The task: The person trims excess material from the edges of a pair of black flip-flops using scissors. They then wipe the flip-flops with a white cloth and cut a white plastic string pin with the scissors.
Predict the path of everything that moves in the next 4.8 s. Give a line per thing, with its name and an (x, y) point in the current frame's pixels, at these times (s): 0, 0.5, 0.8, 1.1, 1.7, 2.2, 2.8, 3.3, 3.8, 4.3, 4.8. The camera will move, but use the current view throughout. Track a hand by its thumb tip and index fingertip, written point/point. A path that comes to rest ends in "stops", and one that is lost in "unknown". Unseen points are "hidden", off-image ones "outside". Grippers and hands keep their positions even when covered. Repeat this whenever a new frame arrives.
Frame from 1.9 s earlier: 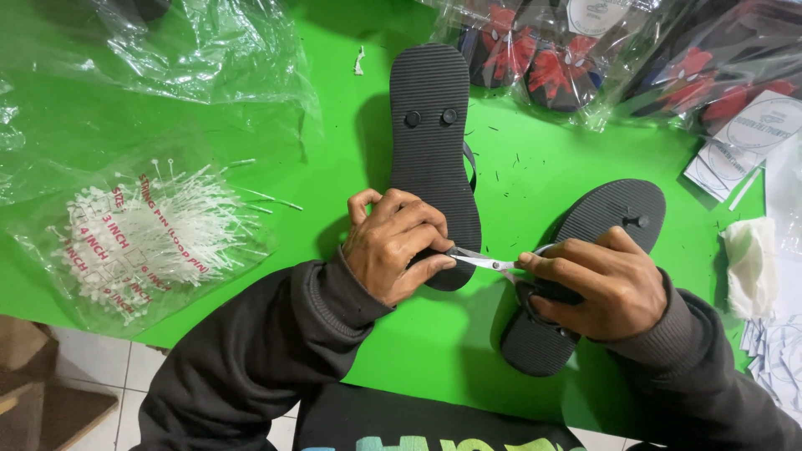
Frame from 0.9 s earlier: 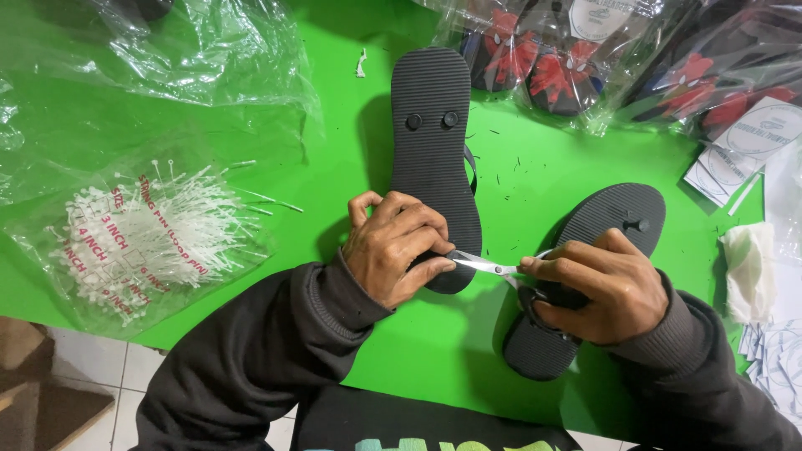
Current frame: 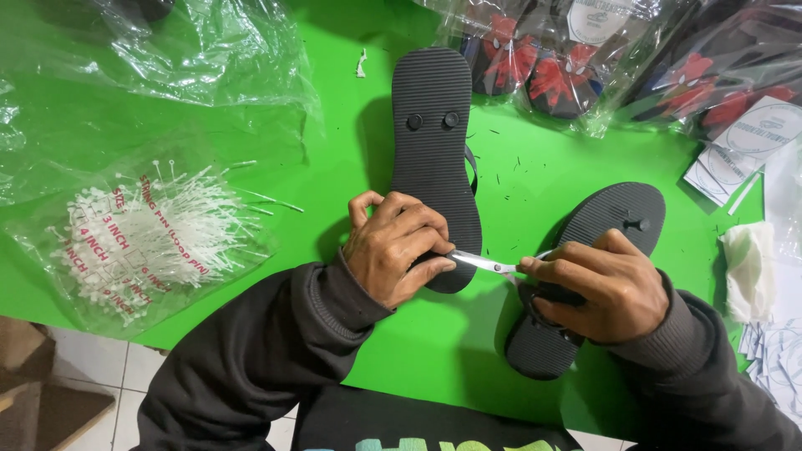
black Kuromi flip-flop: (435, 169) (441, 208) (445, 210) (462, 261) (448, 286) stops
black-handled scissors: (511, 271) (526, 269) (566, 248) (579, 245) (567, 234) (504, 246) (497, 247) stops
left hand: (455, 261)/(440, 250) (468, 293)/(447, 279) (463, 288)/(472, 284) (493, 338)/(490, 330) (440, 219)/(417, 208) (436, 228)/(441, 210) (437, 229)/(438, 216) stops
right hand: (530, 290)/(525, 272) (547, 290)/(541, 268) (576, 273)/(585, 253) (588, 270)/(598, 245) (579, 256)/(587, 232) (522, 271)/(517, 240) (511, 269)/(510, 242) (512, 266)/(510, 242) (510, 264)/(509, 242) (511, 268)/(509, 242) (515, 271)/(510, 246)

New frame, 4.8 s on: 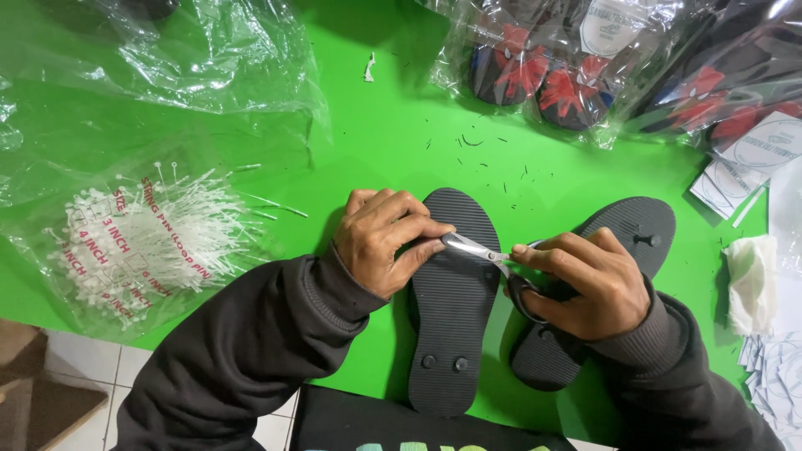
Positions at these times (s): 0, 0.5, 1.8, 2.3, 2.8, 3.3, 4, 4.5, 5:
black Kuromi flip-flop: (451, 301) (452, 302) (453, 304) (452, 305) (452, 305) (452, 306) (450, 308) (448, 259) (458, 216)
black-handled scissors: (504, 259) (506, 256) (507, 258) (507, 257) (506, 258) (507, 253) (518, 249) (709, 228) (692, 238)
left hand: (445, 241)/(446, 227) (445, 241)/(443, 234) (446, 239)/(443, 232) (445, 239)/(442, 231) (445, 241)/(442, 233) (446, 240)/(442, 231) (447, 242)/(443, 230) (409, 201)/(409, 192) (414, 185)/(411, 153)
right hand: (520, 282)/(516, 257) (518, 284)/(520, 257) (522, 283)/(518, 253) (523, 281)/(519, 253) (519, 287)/(514, 252) (523, 280)/(521, 249) (531, 276)/(532, 253) (708, 276)/(720, 218) (684, 268)/(705, 236)

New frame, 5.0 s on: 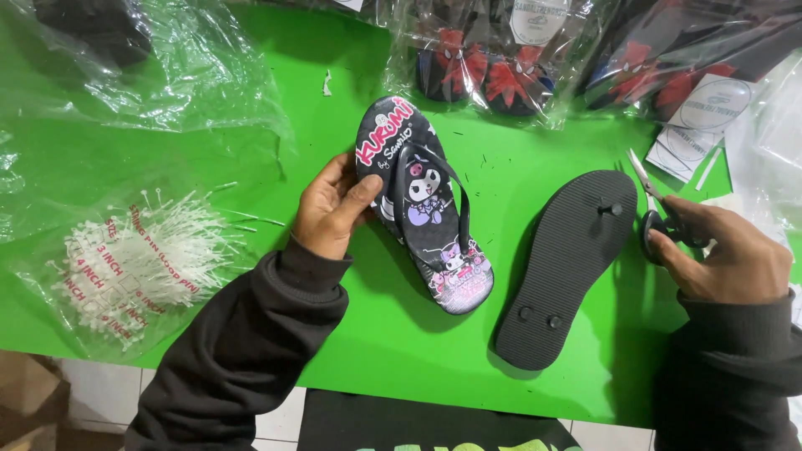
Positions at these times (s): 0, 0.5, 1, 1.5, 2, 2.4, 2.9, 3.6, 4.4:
black Kuromi flip-flop: (424, 207) (431, 208) (432, 209) (439, 213) (398, 217) (392, 204) stops
black-handled scissors: (657, 204) (647, 204) (658, 198) (700, 205) (533, 279) (525, 276) (517, 281) (518, 278) (509, 275)
left hand: (376, 182)/(374, 155) (433, 211)/(407, 140) (428, 209)/(414, 149) (431, 182)/(402, 165) (377, 203)/(342, 219) (372, 191)/(335, 218) (360, 192)/(332, 222) (369, 195)/(334, 226) (360, 194)/(333, 227)
right hand: (653, 235)/(668, 201) (648, 237)/(661, 200) (655, 230)/(674, 193) (684, 238)/(718, 194) (542, 317)/(542, 269) (542, 311)/(538, 268) (537, 310)/(528, 273) (535, 315)/(529, 272) (533, 307)/(522, 270)

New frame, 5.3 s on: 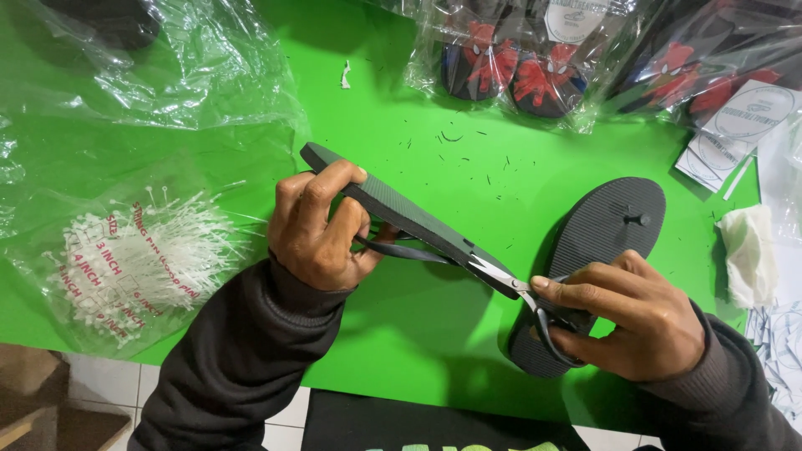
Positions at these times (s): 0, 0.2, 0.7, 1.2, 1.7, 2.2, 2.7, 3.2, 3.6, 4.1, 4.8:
black Kuromi flip-flop: (410, 219) (411, 219) (411, 220) (411, 222) (411, 222) (412, 222) (411, 222) (411, 222) (408, 223) (433, 240) (445, 242)
black-handled scissors: (526, 288) (525, 289) (524, 289) (520, 289) (514, 292) (510, 289) (508, 292) (505, 294) (552, 294) (724, 282) (745, 313)
left hand: (384, 203)/(352, 234) (378, 202)/(351, 236) (382, 202)/(352, 236) (377, 204)/(352, 236) (381, 205)/(352, 236) (377, 202)/(352, 237) (379, 203)/(352, 235) (380, 203)/(353, 235) (388, 227)/(352, 235) (428, 187)/(442, 206) (466, 240)/(472, 174)
right hand: (546, 320)/(538, 286) (549, 316)/(538, 285) (541, 322)/(533, 282) (543, 317)/(532, 280) (541, 316)/(531, 284) (536, 317)/(526, 280) (537, 313)/(525, 282) (531, 312)/(522, 277) (561, 301)/(564, 264) (689, 278)/(723, 258) (624, 326)/(647, 306)

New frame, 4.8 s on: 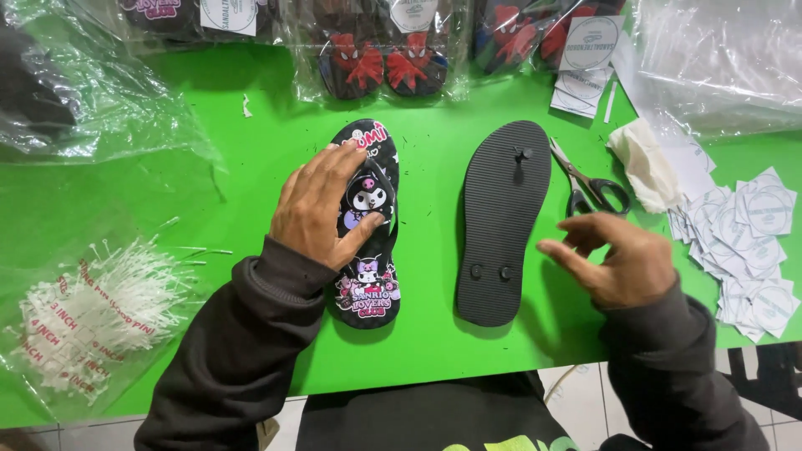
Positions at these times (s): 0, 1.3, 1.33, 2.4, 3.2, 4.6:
black Kuromi flip-flop: (501, 222) (472, 194) (470, 194) (430, 200) stops
white cloth: (644, 164) (644, 164) (644, 164) (644, 164) (644, 164) (459, 297)
left hand: (380, 214)/(361, 152) (332, 188)/(334, 153) (334, 188)/(335, 154) (336, 191)/(340, 162) (355, 192)/(345, 165) (424, 302)/(429, 173)
right hand: (545, 253)/(562, 231) (484, 278)/(507, 249) (484, 276)/(503, 248) (421, 164)/(408, 147) (502, 155)/(502, 107) (498, 305)/(467, 299)

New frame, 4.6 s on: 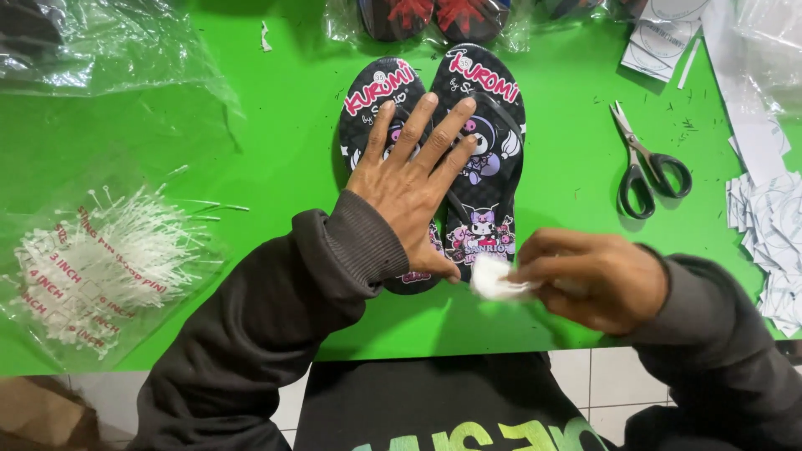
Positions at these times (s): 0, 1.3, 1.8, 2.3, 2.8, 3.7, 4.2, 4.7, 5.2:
white cloth: (499, 278) (573, 102) (369, 76) (302, 165) (398, 278) (469, 295) (567, 227) (485, 269) hidden
left hand: (454, 278)/(476, 137) (453, 283)/(473, 140) (404, 278)/(412, 251) (409, 288)/(408, 264) (398, 288)/(390, 302) (418, 291)/(400, 245) (229, 289)/(178, 265) (208, 303)/(79, 264) (185, 295)/(71, 266)
right hand: (541, 290)/(508, 281) (608, 99)/(581, 100) (400, 72)/(391, 72) (351, 149)/(337, 152) (427, 288)/(414, 289) (497, 297)/(482, 301) (612, 239)/(584, 209) (373, 221)/(350, 211) (208, 199)/(223, 194)

